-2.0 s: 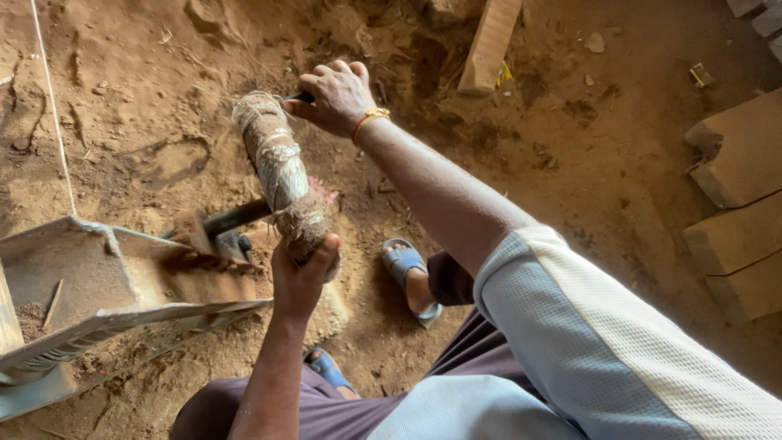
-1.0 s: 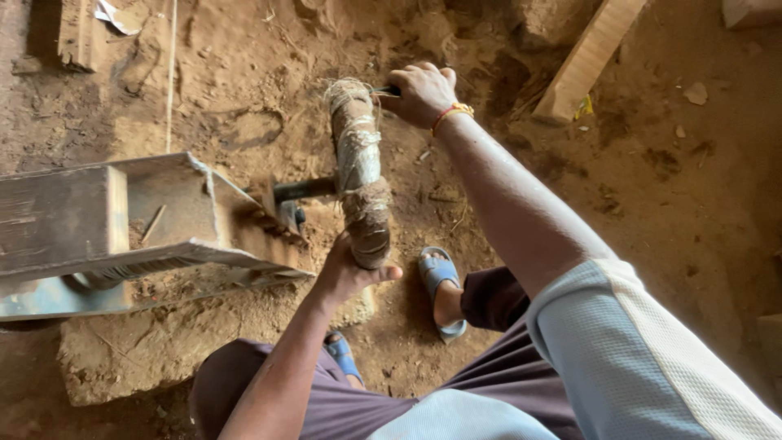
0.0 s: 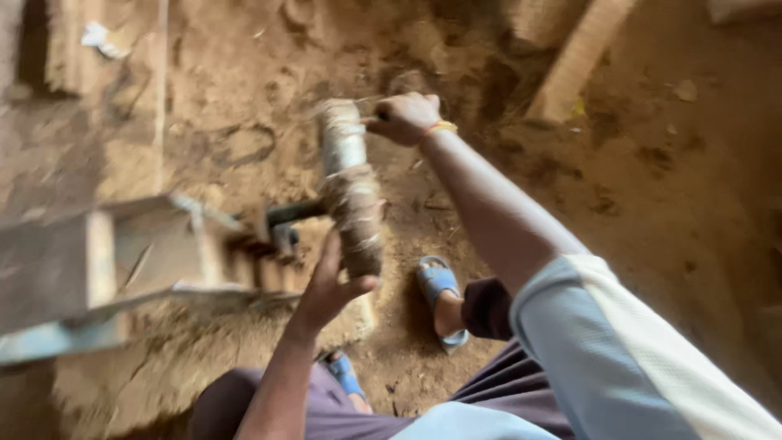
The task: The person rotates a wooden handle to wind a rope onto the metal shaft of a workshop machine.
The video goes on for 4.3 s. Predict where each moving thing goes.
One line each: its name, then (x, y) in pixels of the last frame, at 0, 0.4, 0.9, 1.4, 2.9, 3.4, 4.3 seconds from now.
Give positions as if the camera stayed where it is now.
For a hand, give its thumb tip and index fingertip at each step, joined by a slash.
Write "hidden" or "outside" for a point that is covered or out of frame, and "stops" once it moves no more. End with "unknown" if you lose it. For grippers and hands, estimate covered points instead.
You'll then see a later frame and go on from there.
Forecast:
cloth-wrapped crank wheel with handle: (349, 189) (345, 179) (344, 210) (355, 225) (396, 182) (374, 206) (379, 242)
left hand: (370, 279)/(357, 223) (354, 285)/(362, 242) (366, 286)/(349, 216) (382, 271)/(362, 214) (406, 270)/(399, 228) (380, 278)/(381, 233) (376, 155)/(356, 110)
right hand: (361, 127)/(380, 126) (364, 119)/(387, 123) (354, 121)/(375, 124) (360, 130)/(372, 123) (422, 132)/(416, 124) (388, 155)/(394, 162) (387, 181)/(392, 153)

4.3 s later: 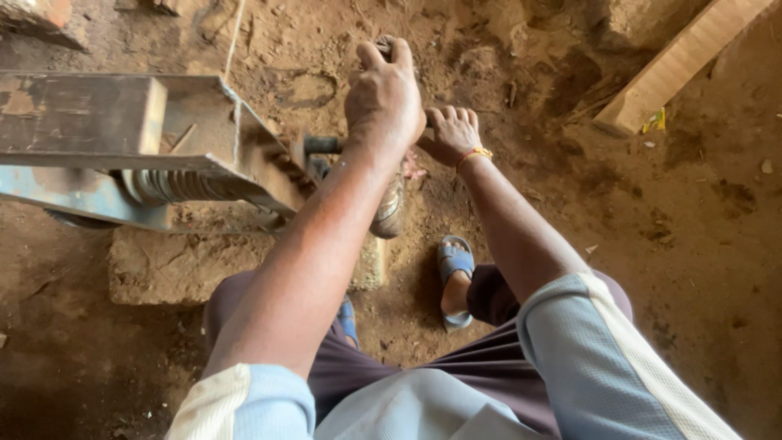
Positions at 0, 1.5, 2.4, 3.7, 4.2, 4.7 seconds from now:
cloth-wrapped crank wheel with handle: (391, 189) (415, 144) (416, 131) (397, 121) (392, 117) (391, 119)
left hand: (401, 98)/(391, 48) (402, 70)/(382, 42) (398, 61)/(388, 48) (381, 74)/(369, 32) (383, 62)/(368, 24) (380, 67)/(359, 28)
right hand: (414, 136)/(426, 110) (432, 156)/(432, 135) (433, 161)/(434, 154) (434, 160)/(432, 148) (429, 165)/(428, 148) (424, 168)/(426, 152)

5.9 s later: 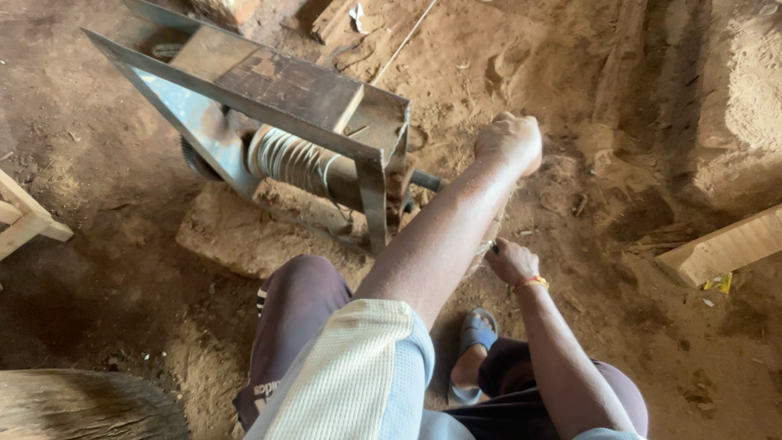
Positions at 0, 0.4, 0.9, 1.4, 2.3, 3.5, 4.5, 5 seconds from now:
cloth-wrapped crank wheel with handle: (496, 214) (496, 214) (494, 212) (484, 192) stops
left hand: (519, 155)/(514, 130) (519, 152)/(515, 129) (517, 149)/(512, 127) (503, 187)/(502, 126) (509, 185)/(506, 124) (501, 184)/(506, 126) (506, 164)/(495, 126) (504, 156)/(492, 124)
right hand: (485, 251)/(496, 252) (486, 257)/(491, 257) (480, 257)/(490, 259) (479, 247)/(488, 247) (484, 249)/(491, 248) (482, 253)/(489, 249) (476, 255)/(479, 252) (470, 261)/(479, 264)

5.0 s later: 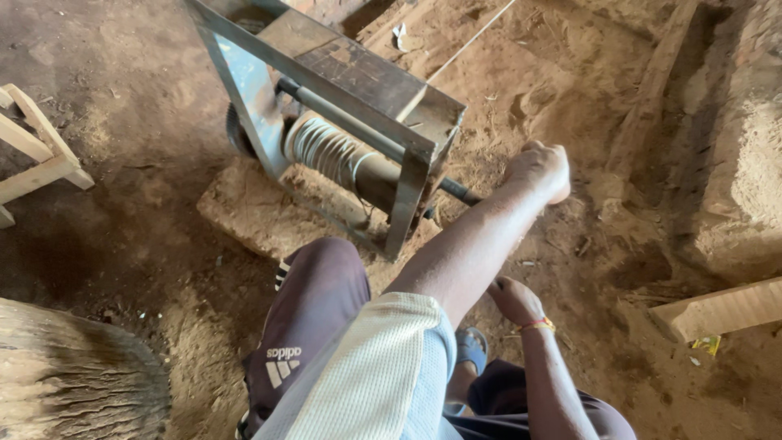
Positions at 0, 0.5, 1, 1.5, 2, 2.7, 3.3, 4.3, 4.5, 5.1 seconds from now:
left hand: (544, 187)/(536, 157) (545, 184)/(536, 160) (546, 178)/(535, 163) (551, 174)/(541, 163) (531, 208)/(549, 159) (536, 201)/(543, 151) (540, 197)/(544, 149) (536, 193)/(541, 146) stops

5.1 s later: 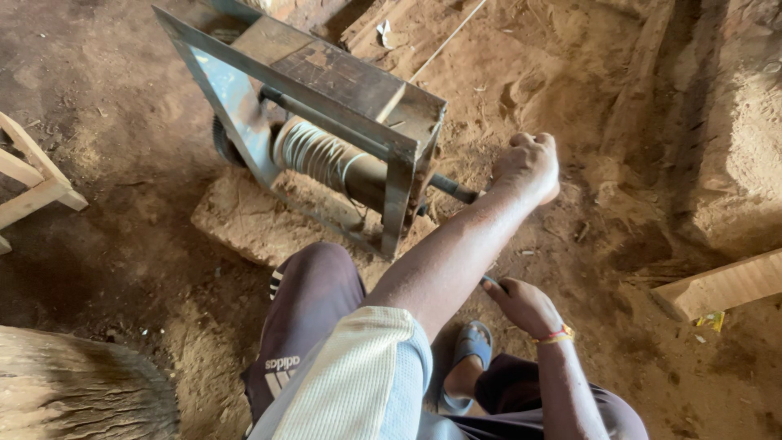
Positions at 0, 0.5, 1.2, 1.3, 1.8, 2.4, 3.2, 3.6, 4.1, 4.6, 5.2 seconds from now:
cloth-wrapped crank wheel with handle: (503, 205) (506, 206) (508, 209) (508, 209) (509, 208) (513, 215) (517, 220) (517, 222) (515, 221) (501, 226) (504, 213)
left hand: (531, 184)/(531, 138) (541, 179)/(526, 137) (541, 174)/(524, 137) (540, 174)/(524, 137) (541, 174)/(523, 138) (543, 173)/(526, 141) (543, 173)/(525, 145) (544, 170)/(530, 148) (545, 169)/(534, 156) (551, 201)/(549, 135) (520, 205)/(545, 147)
right hand: (486, 284)/(496, 293) (489, 287)/(500, 298) (489, 288)/(502, 300) (489, 288)/(501, 300) (489, 288)/(502, 300) (491, 292)/(506, 305) (496, 296)/(508, 306) (501, 299)/(509, 301) (501, 300)/(508, 295) (498, 296)/(504, 295) (501, 287)/(506, 282)

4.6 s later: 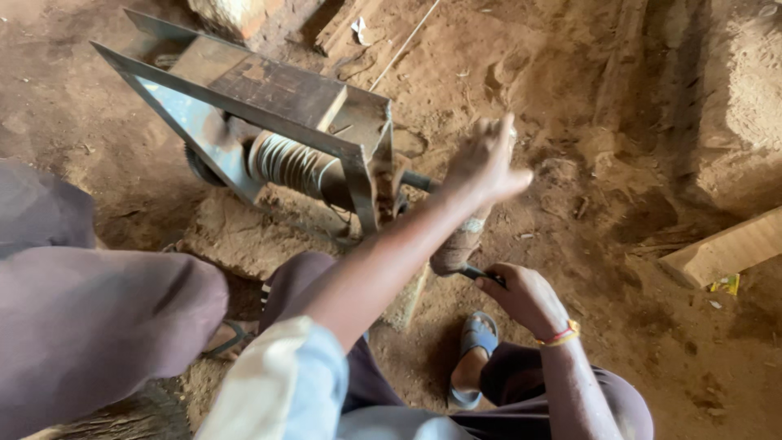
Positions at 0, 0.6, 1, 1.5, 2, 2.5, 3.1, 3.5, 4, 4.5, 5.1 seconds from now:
cloth-wrapped crank wheel with handle: (473, 210) (473, 197) (473, 191) (478, 195) (482, 199) (480, 193) (493, 197) (481, 205) stops
left hand: (518, 178)/(506, 112) (488, 186)/(502, 125) (490, 183)/(506, 119) (499, 177)/(512, 116) (529, 163)/(523, 125) (424, 265)/(442, 239) (472, 293)/(462, 223) (458, 293)/(460, 236) (459, 295)/(453, 231) (461, 290)/(457, 229) (439, 263)/(456, 237)
right hand: (478, 281)/(487, 278) (479, 271)/(486, 265) (481, 261)/(491, 254) (480, 240)/(505, 205) (455, 203)/(511, 175) (461, 213)/(528, 176) (479, 200)/(536, 157) (482, 173)/(496, 134) (485, 159)/(496, 130) (490, 150)/(497, 128) (490, 149)/(495, 131)

